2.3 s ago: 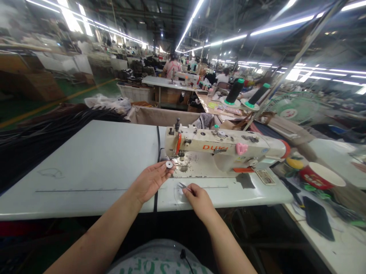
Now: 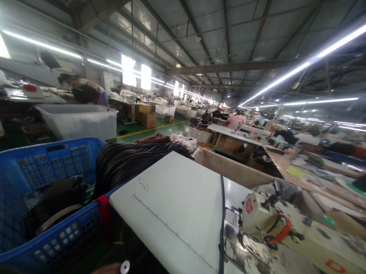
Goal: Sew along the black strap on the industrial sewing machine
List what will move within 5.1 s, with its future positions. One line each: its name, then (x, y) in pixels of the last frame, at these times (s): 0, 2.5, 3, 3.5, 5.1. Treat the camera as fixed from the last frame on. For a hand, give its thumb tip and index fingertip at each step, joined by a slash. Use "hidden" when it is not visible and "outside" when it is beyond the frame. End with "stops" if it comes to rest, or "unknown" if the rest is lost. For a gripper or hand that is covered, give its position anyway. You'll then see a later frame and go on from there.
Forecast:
black strap: (222, 225) (222, 225) (222, 225) (222, 225) (214, 227)

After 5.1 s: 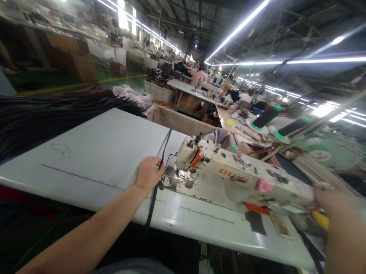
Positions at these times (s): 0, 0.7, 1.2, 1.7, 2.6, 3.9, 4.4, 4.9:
black strap: (159, 169) (158, 171) (158, 172) (154, 169) (144, 168) (141, 165) (141, 163) (139, 167)
left hand: (162, 163)/(161, 166) (161, 164)/(161, 166) (161, 164)/(161, 166) (154, 162)/(154, 162) (142, 160)/(142, 161) (137, 156)/(138, 158) (138, 155)/(139, 156) (136, 163)/(139, 161)

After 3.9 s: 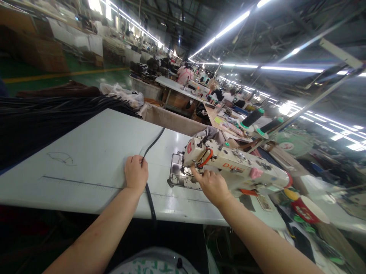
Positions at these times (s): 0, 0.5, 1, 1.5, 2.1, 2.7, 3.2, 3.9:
black strap: (143, 166) (143, 165) (145, 169) (146, 167) (153, 170) (166, 172) (168, 173) (158, 174)
metal thread snips: hidden hidden (185, 184) (178, 188) (169, 193) (174, 189) (172, 185) (169, 189)
left hand: (143, 159)/(144, 160) (145, 157)/(146, 158) (146, 165)/(148, 163) (148, 172)/(151, 166) (154, 179)/(156, 172) (167, 189)/(168, 180) (168, 190)/(168, 183) (161, 191)/(161, 187)
right hand: (205, 177)/(192, 167) (202, 183)/(192, 171) (186, 189)/(186, 189) (180, 180)/(182, 182) (175, 191)/(175, 196) (175, 191)/(174, 192) (174, 188)/(172, 187) (169, 192)/(169, 195)

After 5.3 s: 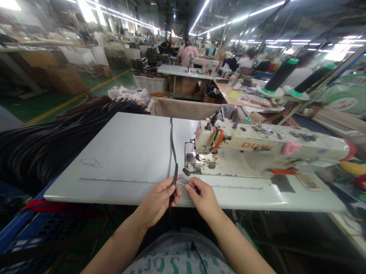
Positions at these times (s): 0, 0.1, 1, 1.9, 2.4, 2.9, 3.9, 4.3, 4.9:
black strap: (176, 166) (177, 167) (179, 164) (196, 164) stops
left hand: (179, 185)/(183, 178) (179, 185)/(184, 179) (182, 176)/(181, 177) (187, 175)/(181, 158) (187, 167)/(180, 152) (193, 170)/(186, 152) (195, 173)/(195, 160) stops
right hand: (185, 184)/(188, 191) (184, 185)/(186, 192) (184, 199)/(186, 208) (203, 195)/(198, 189) (202, 190)/(200, 180) (202, 189)/(200, 176) stops

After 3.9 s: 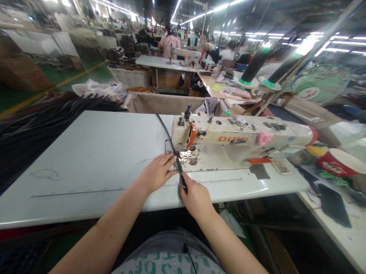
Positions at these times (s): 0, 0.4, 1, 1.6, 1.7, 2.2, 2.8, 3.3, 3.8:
left hand: (176, 171)/(176, 157) (177, 169)/(177, 156) (176, 169)/(177, 157) (174, 169)/(176, 157) (173, 167)/(175, 157) (171, 165)/(173, 157) (171, 165)/(173, 157) (171, 167)/(177, 159) (171, 168)/(179, 160)

